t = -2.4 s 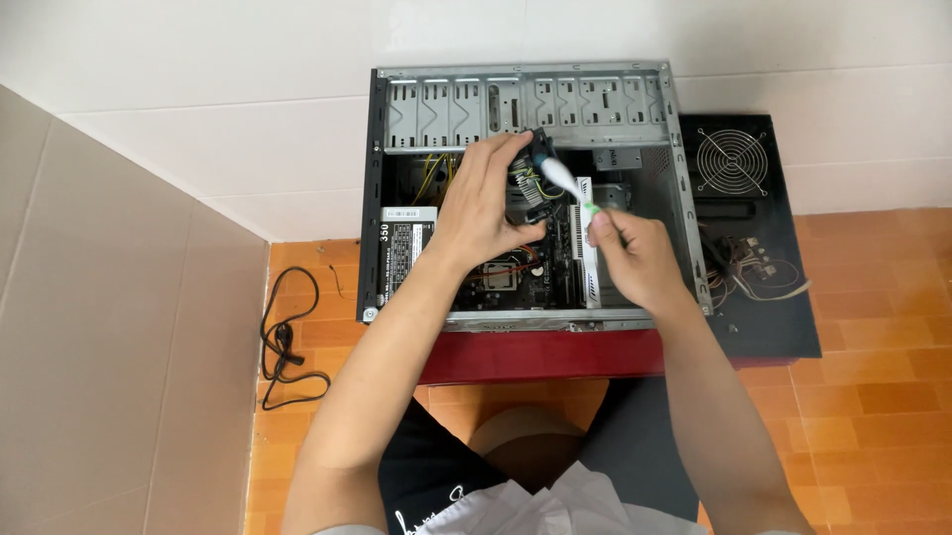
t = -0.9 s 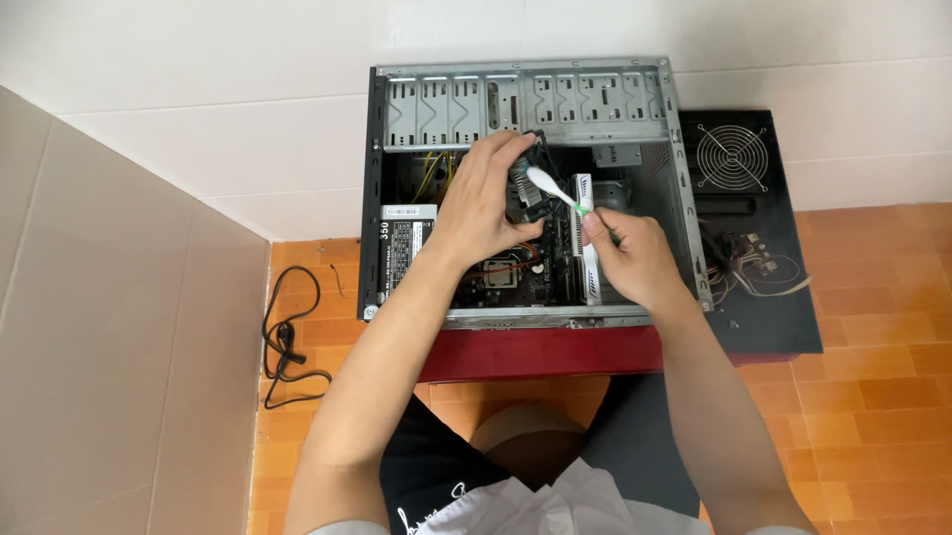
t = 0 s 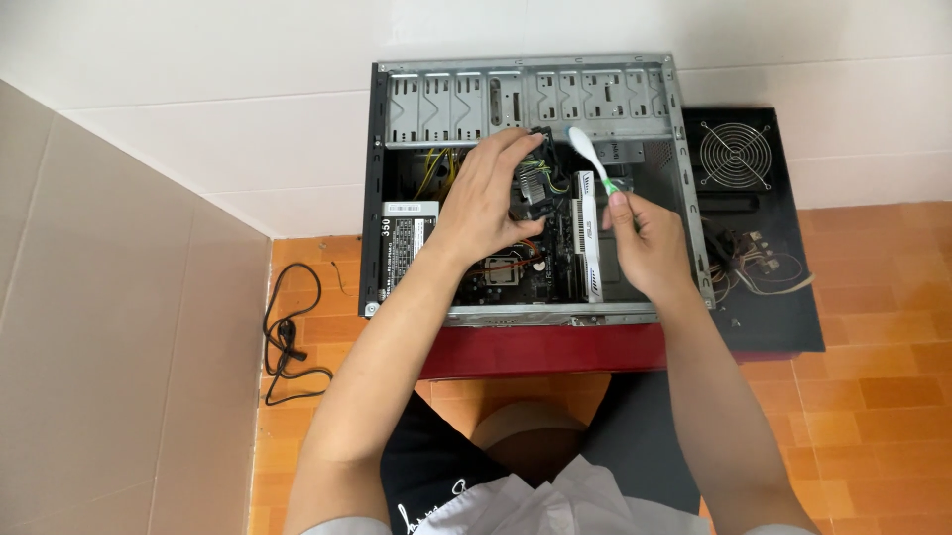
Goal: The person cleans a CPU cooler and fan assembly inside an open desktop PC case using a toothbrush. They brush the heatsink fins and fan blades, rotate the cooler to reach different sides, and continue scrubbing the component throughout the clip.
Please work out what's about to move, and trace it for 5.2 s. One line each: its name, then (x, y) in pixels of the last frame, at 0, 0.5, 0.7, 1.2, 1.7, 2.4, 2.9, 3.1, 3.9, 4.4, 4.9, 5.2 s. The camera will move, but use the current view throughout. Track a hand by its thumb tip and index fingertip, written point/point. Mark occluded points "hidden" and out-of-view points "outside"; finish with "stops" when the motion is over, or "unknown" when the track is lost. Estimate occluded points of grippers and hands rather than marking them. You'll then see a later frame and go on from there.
green and white toothbrush: (608, 184) (595, 192) (609, 185) (595, 197) (612, 193) (606, 194) (628, 183) (634, 178) (636, 146) (660, 145) (615, 175) (572, 198)
round finned CPU cooler with fan: (535, 177) (538, 175) (538, 176) (531, 170) (534, 163) (538, 174) (545, 186) (557, 202) (556, 193) (562, 184) (538, 160) (535, 154)
left hand: (540, 215)/(540, 133) (544, 211)/(553, 139) (544, 214)/(553, 141) (541, 209)/(542, 134) (546, 206)/(526, 122) (547, 215)/(547, 136) (550, 228)/(558, 147) (556, 244)/(578, 168) (563, 232)/(571, 155) (558, 236)/(540, 131) (537, 204)/(517, 129) (533, 197)/(503, 112)
right hand: (619, 197)/(604, 231) (605, 201)/(599, 235) (620, 196)/(606, 230) (608, 201)/(605, 241) (623, 195)/(621, 243) (622, 202)/(610, 240) (601, 210)/(621, 232) (572, 240)/(618, 214) (566, 197)/(611, 171) (598, 188)/(624, 178) (600, 195)/(595, 224) (575, 210)/(589, 246)

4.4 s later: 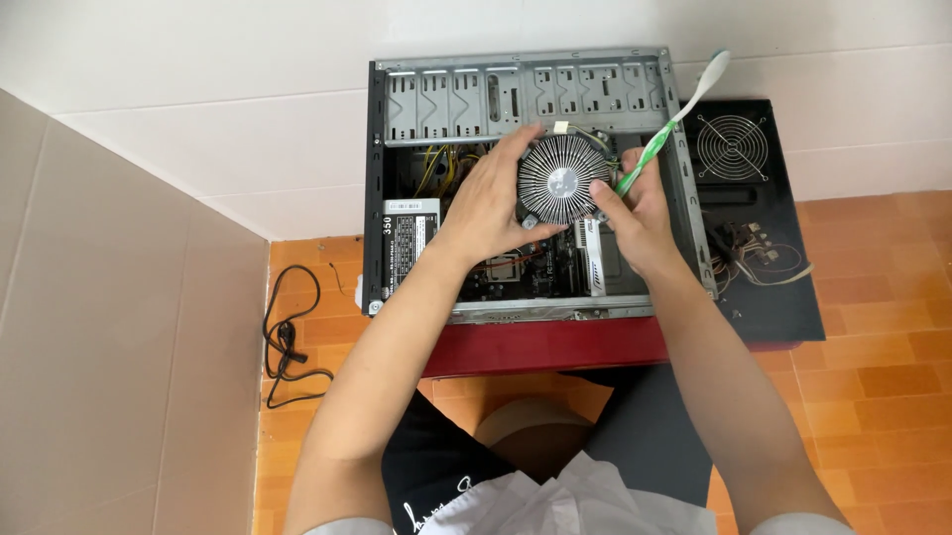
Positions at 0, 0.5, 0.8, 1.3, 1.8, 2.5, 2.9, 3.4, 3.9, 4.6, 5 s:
green and white toothbrush: (659, 138) (615, 169) (572, 192) (569, 195) (573, 189) (600, 177) (586, 181) (572, 191) (578, 189) (582, 182) (596, 176)
round finned CPU cooler with fan: (562, 178) (539, 155) (535, 149) (542, 157) (541, 157) (544, 163) (539, 158) (540, 155) (534, 148) (520, 138) (508, 130)
left hand: (560, 230)/(540, 125) (538, 199)/(517, 124) (534, 192)/(503, 107) (535, 199)/(520, 120) (538, 199)/(524, 120) (543, 206)/(528, 113) (544, 205)/(522, 110) (543, 201)/(518, 109) (539, 195)/(510, 103) (541, 181)/(482, 98) (532, 175)/(457, 102)
right hand: (598, 182)/(623, 172) (601, 189)/(596, 218) (576, 204)/(591, 240) (574, 206)/(589, 241) (578, 198)/(592, 235) (604, 185)/(603, 223) (594, 193)/(593, 231) (581, 198)/(596, 242) (586, 199)/(593, 238) (593, 193)/(590, 233) (604, 188)/(594, 226)

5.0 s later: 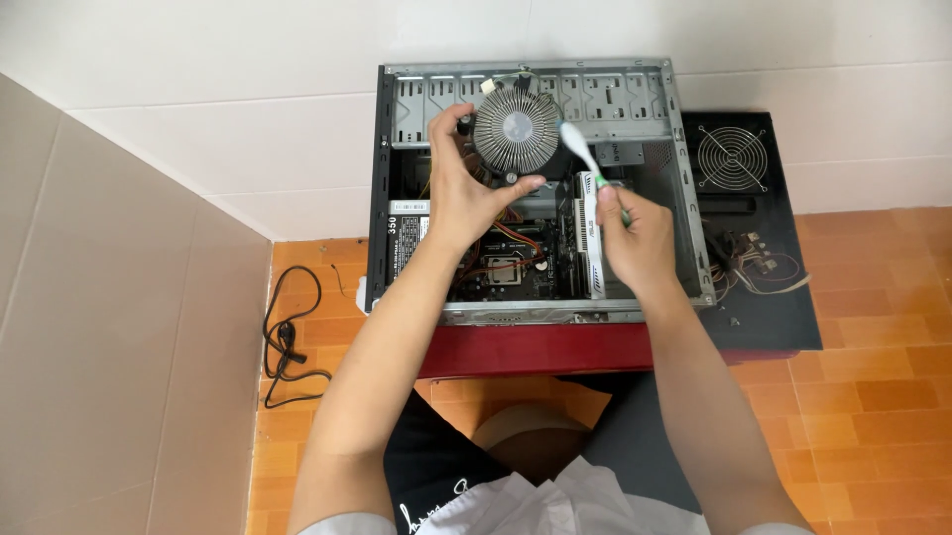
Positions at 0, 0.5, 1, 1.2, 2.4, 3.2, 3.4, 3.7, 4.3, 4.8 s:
green and white toothbrush: (599, 180) (605, 182) (579, 193) (609, 176) (604, 177) (605, 184) (606, 175) (587, 187) (613, 175) (589, 188)
round finned CPU cooler with fan: (515, 132) (526, 139) (530, 143) (533, 145) (543, 159) (549, 163) stops
left hand: (537, 177)/(466, 104) (542, 182)/(484, 110) (544, 185)/(496, 113) (545, 188)/(501, 113) (549, 205)/(531, 122) (547, 212)/(549, 123) (543, 214)/(552, 124) stops
right hand: (607, 192)/(597, 229) (610, 194)/(601, 227) (585, 202)/(585, 238) (617, 189)/(602, 225) (613, 188)/(599, 224) (612, 194)/(599, 228) (614, 186)/(600, 226) (594, 194)/(587, 233) (621, 183)/(607, 225) (595, 195)/(588, 231)

